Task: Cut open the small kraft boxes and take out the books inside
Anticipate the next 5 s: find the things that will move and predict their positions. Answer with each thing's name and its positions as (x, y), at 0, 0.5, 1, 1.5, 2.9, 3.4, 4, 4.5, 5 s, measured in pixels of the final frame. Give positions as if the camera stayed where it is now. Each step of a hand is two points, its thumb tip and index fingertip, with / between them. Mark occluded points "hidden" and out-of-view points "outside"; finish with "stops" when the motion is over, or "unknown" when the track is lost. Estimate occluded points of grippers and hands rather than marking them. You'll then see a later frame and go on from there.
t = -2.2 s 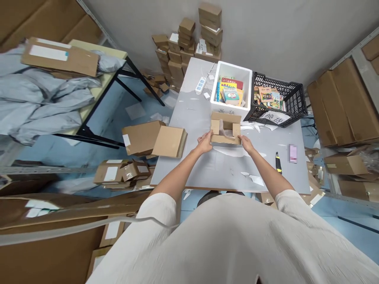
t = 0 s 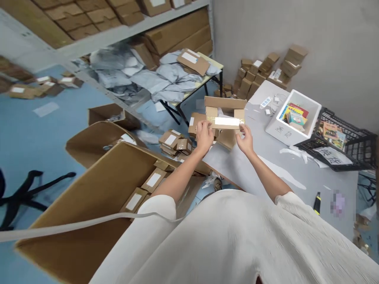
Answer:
small kraft box with open flaps: (225, 114) (192, 128) (188, 143) (188, 143) hidden hidden hidden hidden hidden
small taped kraft box with white label: (227, 138) (227, 138) (229, 135) (230, 138) (281, 170) (286, 177) (292, 175) stops
left hand: (210, 130)/(211, 124) (179, 144)/(179, 135) (206, 141)/(209, 136) (223, 152)/(225, 147) (272, 174)/(274, 170) (275, 177)/(278, 173) (285, 167)/(280, 158) (281, 170)/(277, 165) (282, 170)/(280, 163)
right hand: (235, 134)/(238, 123) (205, 139)/(204, 130) (226, 141)/(225, 137) (236, 140)/(238, 132) (289, 181)/(289, 179) (297, 187)/(296, 184) (308, 179)/(308, 176) (302, 182)/(301, 185) (303, 182)/(302, 179)

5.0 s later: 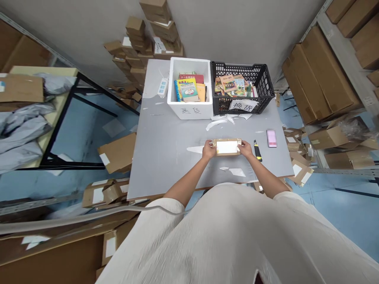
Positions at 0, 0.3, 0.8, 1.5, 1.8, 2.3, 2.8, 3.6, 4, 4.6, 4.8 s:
small taped kraft box with white label: (227, 147) (227, 144) (227, 150) (228, 146) (228, 144) (228, 143) (223, 141) (204, 143) (209, 142) (241, 141) (236, 141)
left hand: (216, 147)/(213, 141) (215, 142)/(212, 140) (216, 154)/(212, 149) (219, 144)/(213, 139) (218, 144)/(214, 141) (217, 143)/(214, 141) (214, 140)/(213, 135) (196, 148)/(201, 145) (201, 150)/(206, 146) (235, 147)/(238, 143) (243, 145)/(242, 141)
right hand: (238, 144)/(238, 141) (239, 141)/(240, 140) (237, 151)/(239, 150) (239, 143)/(241, 139) (240, 142)/(242, 142) (240, 141)/(240, 144) (232, 139)/(235, 138) (213, 145)/(214, 138) (219, 145)/(219, 138) (250, 142)/(251, 135) (248, 140)/(246, 137)

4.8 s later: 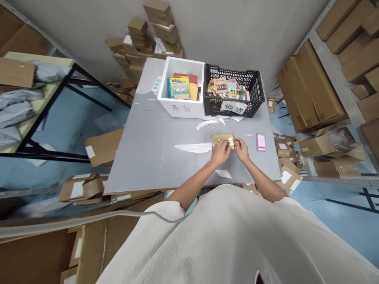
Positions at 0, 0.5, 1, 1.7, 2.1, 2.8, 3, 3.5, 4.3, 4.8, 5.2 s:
small taped kraft box with white label: (223, 142) (218, 143) (208, 145) stops
black and yellow utility knife: (245, 154) (245, 154) (245, 154) (245, 151) (245, 152) (244, 150) (233, 143) (209, 145) (205, 144) stops
left hand: (229, 147)/(229, 143) (208, 145)/(207, 140) (195, 149)/(195, 143) (204, 159)/(209, 149) (205, 162)/(209, 149) (205, 161)/(209, 149) (205, 160)/(210, 150) (202, 162)/(205, 148) stops
right hand: (235, 142)/(233, 139) (226, 150)/(224, 146) (217, 150)/(216, 147) (242, 156)/(243, 152) (242, 158)/(247, 154) (245, 153)/(243, 154) (236, 144)/(235, 147) (210, 146)/(209, 145) stops

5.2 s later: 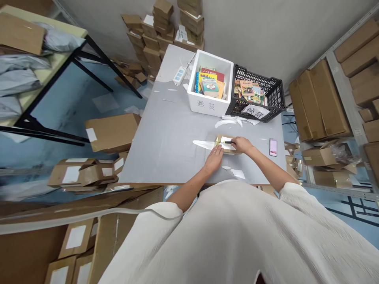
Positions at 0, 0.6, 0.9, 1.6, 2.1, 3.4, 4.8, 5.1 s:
black and yellow utility knife: (230, 143) (241, 144) (256, 148) (255, 151) (251, 149) (250, 152) (247, 151) (247, 151)
left hand: (219, 159)/(224, 148) (219, 159)/(223, 147) (219, 159)/(222, 146) (233, 153)/(234, 146) (231, 152)/(233, 146) (232, 150)/(234, 140) (232, 144)/(234, 137) (231, 145)/(234, 138)
right hand: (232, 144)/(232, 144) (243, 145)/(243, 147) (257, 149)/(258, 150) (258, 153)/(255, 154) (253, 151)/(251, 151) (250, 153)/(250, 155) (248, 154)/(246, 148) (248, 155)/(246, 149)

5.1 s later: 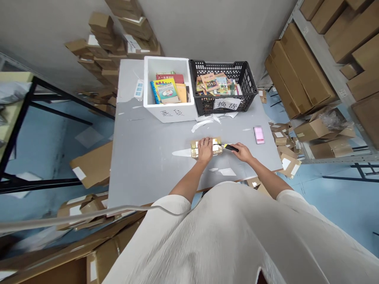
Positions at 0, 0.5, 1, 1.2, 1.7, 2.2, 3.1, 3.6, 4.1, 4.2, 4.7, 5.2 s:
black and yellow utility knife: (230, 148) (230, 147) (230, 148) (231, 147) (239, 141) (217, 138) (227, 142) (225, 145) (232, 147) (232, 148) (229, 148) (229, 150)
left hand: (211, 146)/(213, 138) (211, 147)/(213, 138) (212, 147)/(213, 139) (212, 147)/(213, 139) (212, 148)/(213, 139) (210, 155)/(209, 147) (219, 153)/(216, 142) (216, 156)/(220, 147) (215, 157)/(220, 149) stops
right hand: (232, 151)/(229, 145) (232, 150)/(229, 145) (232, 150)/(229, 145) (234, 149)/(230, 144) (241, 144)/(240, 139) (220, 143)/(218, 138) (225, 145)/(227, 143) (223, 147)/(226, 147) (234, 149)/(234, 149) (234, 149)/(234, 150) (232, 149)/(232, 152) (233, 151)/(232, 154)

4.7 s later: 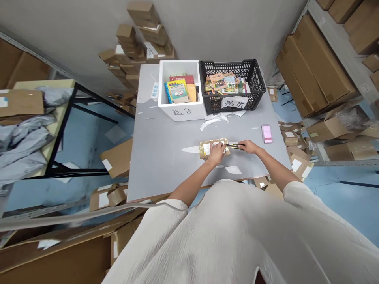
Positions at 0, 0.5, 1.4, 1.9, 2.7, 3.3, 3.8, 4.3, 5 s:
small taped kraft box with white label: (214, 148) (215, 149) (215, 148) (215, 148) (215, 148) (222, 154) (224, 149) (225, 147) (223, 141)
black and yellow utility knife: (236, 146) (236, 148) (240, 149) (237, 149) (236, 146) (237, 139) (239, 146) (241, 135) (233, 138)
left hand: (222, 155)/(227, 147) (222, 155)/(227, 148) (218, 148)/(221, 137) (220, 146)/(222, 138) (217, 155)/(212, 142) (212, 149)/(208, 143) (217, 159)/(210, 146) (215, 148)/(209, 142) (214, 151)/(217, 146)
right hand: (238, 147)/(238, 150) (239, 149)/(239, 152) (240, 151)/(237, 148) (237, 152)/(235, 147) (235, 150)/(236, 146) (236, 143)/(237, 142) (238, 149)/(239, 148) (239, 140)/(240, 137) (234, 139)/(232, 138)

